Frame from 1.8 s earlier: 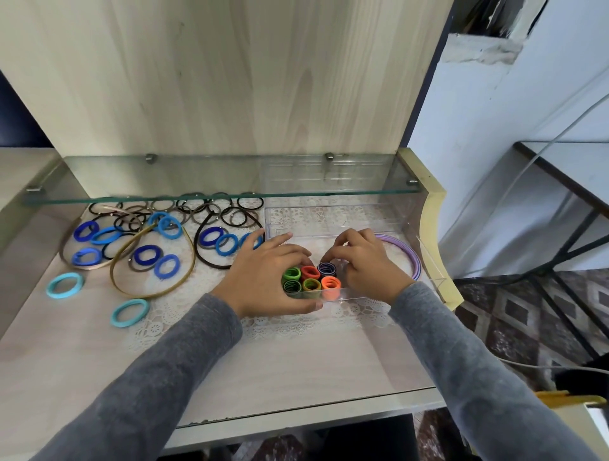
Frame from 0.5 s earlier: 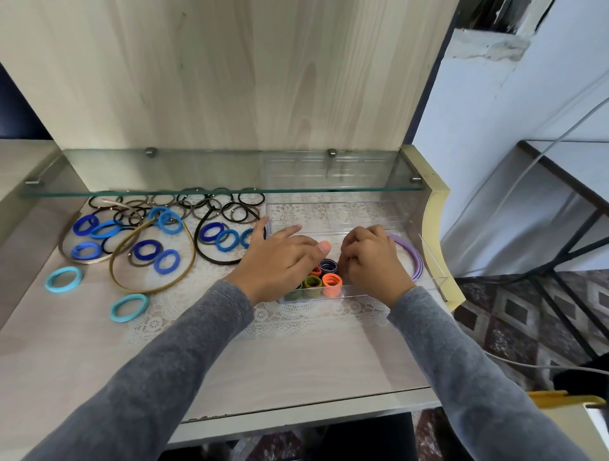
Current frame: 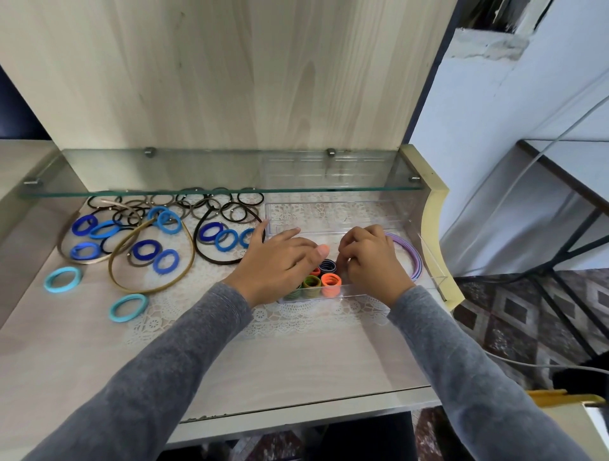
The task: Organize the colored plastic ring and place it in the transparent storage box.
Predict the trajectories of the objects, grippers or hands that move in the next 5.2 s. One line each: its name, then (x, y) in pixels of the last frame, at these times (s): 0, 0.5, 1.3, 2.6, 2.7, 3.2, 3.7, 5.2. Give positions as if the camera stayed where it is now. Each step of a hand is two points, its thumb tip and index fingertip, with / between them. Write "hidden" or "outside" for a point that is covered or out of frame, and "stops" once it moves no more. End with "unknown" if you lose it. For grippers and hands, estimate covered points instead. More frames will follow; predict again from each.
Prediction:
dark blue ring: (146, 249) (146, 249) (146, 249) (146, 249) (144, 253) (149, 254) (155, 259) (181, 301)
dark blue ring: (212, 232) (212, 232) (212, 232) (212, 232) (212, 232) (210, 236) (209, 236) (197, 258)
left hand: (322, 244)/(324, 252) (308, 244)/(315, 257) (222, 249)/(229, 239) (134, 263)/(140, 262) (133, 262)/(140, 259) (142, 257)/(139, 261) (154, 273)/(150, 263) (156, 310)/(172, 294)
right hand: (344, 262)/(337, 269) (341, 256)/(321, 255) (319, 236)/(309, 222) (209, 245)/(217, 244) (209, 244)/(219, 243) (205, 244)/(219, 239) (208, 243)/(219, 240) (212, 265)/(207, 260)

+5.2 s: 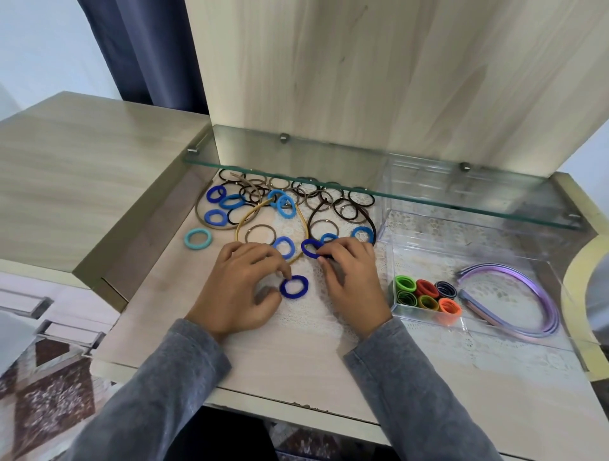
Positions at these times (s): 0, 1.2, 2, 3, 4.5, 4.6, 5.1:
dark blue ring: (313, 248) (294, 284) stops
dark blue ring: (216, 194) (216, 194) (219, 192) (286, 254) (296, 280) stops
left hand: (273, 289)/(286, 277) (248, 254)/(250, 236) (213, 200)/(209, 197) (272, 263)/(278, 255) (262, 253)/(261, 224) (263, 254)/(262, 223) (259, 260)/(266, 224)
right hand: (323, 258)/(320, 252) (318, 282)/(303, 271) (325, 256)/(335, 231) (327, 257)/(334, 236) (331, 284)/(305, 272) (329, 285)/(302, 278) (312, 286)/(297, 276)

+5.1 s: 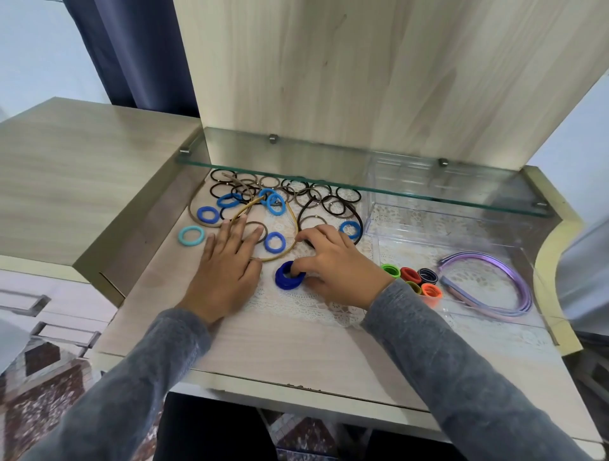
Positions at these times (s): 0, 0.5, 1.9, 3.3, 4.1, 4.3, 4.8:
dark blue ring: (289, 279) (298, 278) (399, 247) (390, 260) stops
dark blue ring: (289, 276) (298, 274) (399, 244) (391, 257) stops
dark blue ring: (290, 272) (299, 271) (401, 242) (392, 256) stops
left hand: (253, 254)/(258, 221) (263, 279)/(282, 242) (377, 247)/(401, 222) (371, 252)/(389, 229) (377, 260)/(390, 250) stops
right hand: (304, 277)/(289, 268) (311, 284)/(304, 275) (408, 247)/(397, 238) (402, 257)/(378, 257) (426, 252)/(405, 253) (426, 253)/(403, 255) (411, 252)/(401, 255)

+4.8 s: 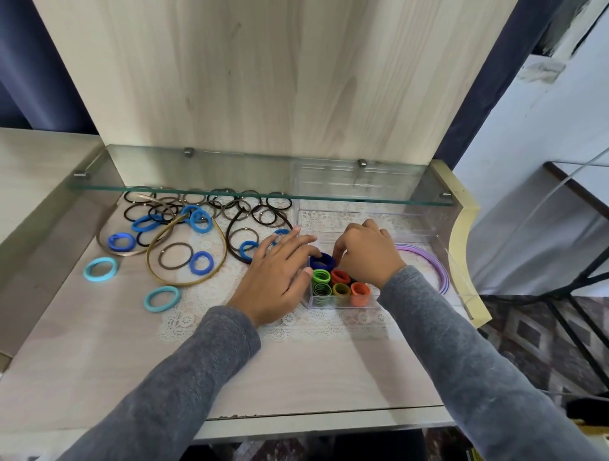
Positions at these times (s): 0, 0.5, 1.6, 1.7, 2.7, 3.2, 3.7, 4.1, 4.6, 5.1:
medium blue ring: (249, 250) (249, 250) (249, 250) (249, 250) (249, 250) (248, 248) (221, 274) (211, 289) stops
medium blue ring: (281, 235) (281, 235) (281, 235) (281, 235) (281, 235) (281, 235) (281, 235) (281, 235) (278, 236) (268, 236)
left hand: (305, 268)/(319, 255) (303, 264)/(315, 250) (249, 257)/(251, 235) (230, 262)/(232, 238) (194, 285)/(195, 267) (194, 284)/(194, 262) (185, 281)/(189, 251) (185, 282)/(189, 251) (182, 278)/(188, 249) (184, 276)/(183, 243)
right hand: (339, 253)/(331, 257) (340, 253)/(334, 254) (317, 247)/(308, 226) (298, 244)/(291, 223) (252, 270)/(259, 253) (248, 266)/(254, 249) (234, 281)/(227, 269) (237, 272)/(230, 255) (270, 246)/(276, 246) (268, 242)/(267, 240)

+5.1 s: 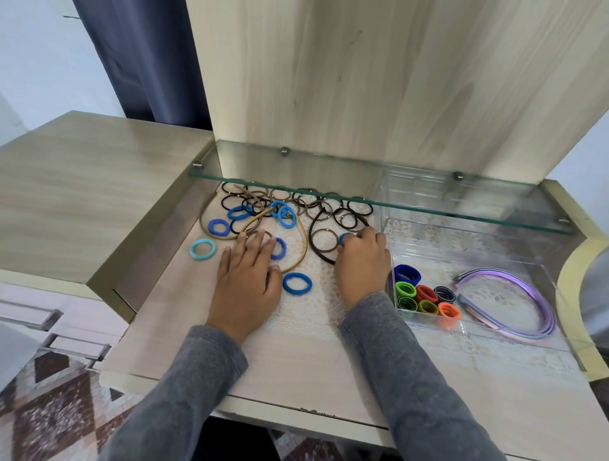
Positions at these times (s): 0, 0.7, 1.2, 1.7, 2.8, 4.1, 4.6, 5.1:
medium blue ring: (348, 240) (318, 249) (295, 276) (295, 280) stops
medium blue ring: (241, 212) (241, 212) (241, 212) (241, 212) (241, 213) (297, 277) stops
left hand: (272, 267)/(272, 235) (271, 268)/(267, 235) (270, 269)/(267, 237) (270, 268)/(268, 236) (236, 217)/(237, 210) (289, 288)/(293, 280) (289, 290)/(295, 280) (286, 282)/(294, 268)
right hand: (350, 247)/(348, 243) (327, 259)/(323, 253) (309, 283)/(305, 279) (307, 288)/(303, 281) (331, 256)/(335, 234) (332, 258)/(336, 237) (331, 259)/(336, 236) (333, 260)/(331, 240)

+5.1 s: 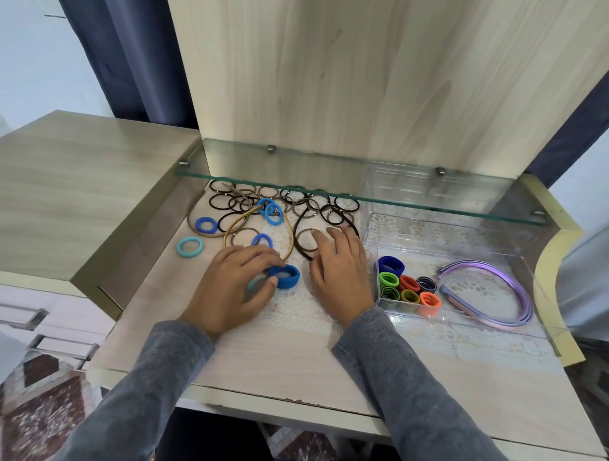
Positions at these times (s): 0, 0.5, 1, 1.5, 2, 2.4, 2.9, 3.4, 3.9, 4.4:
medium blue ring: (284, 280) (284, 280) (283, 279) (286, 280) (292, 281) (298, 281) (350, 262) (417, 255) (420, 264) (422, 270)
medium blue ring: (284, 277) (284, 277) (283, 275) (287, 277) (292, 279) (298, 278) (351, 259) (418, 252) (421, 261) (422, 267)
medium blue ring: (283, 273) (284, 271) (283, 272) (287, 273) (292, 275) (298, 275) (350, 256) (417, 249) (421, 258) (422, 264)
left hand: (272, 277)/(280, 263) (254, 261)/(256, 229) (256, 261)/(258, 230) (260, 275)/(267, 230) (267, 290)/(274, 235) (280, 294)/(302, 248) (335, 281)/(360, 244) (405, 268)/(424, 238) (396, 253)/(413, 240) (395, 261)/(408, 246)
right hand: (319, 255)/(317, 236) (315, 280)/(291, 264) (303, 286)/(288, 271) (299, 283)/(288, 270) (301, 286)/(294, 275) (313, 289)/(305, 279) (365, 271)/(360, 264) (433, 260)/(427, 250) (430, 272)/(424, 261) (436, 269)/(414, 259)

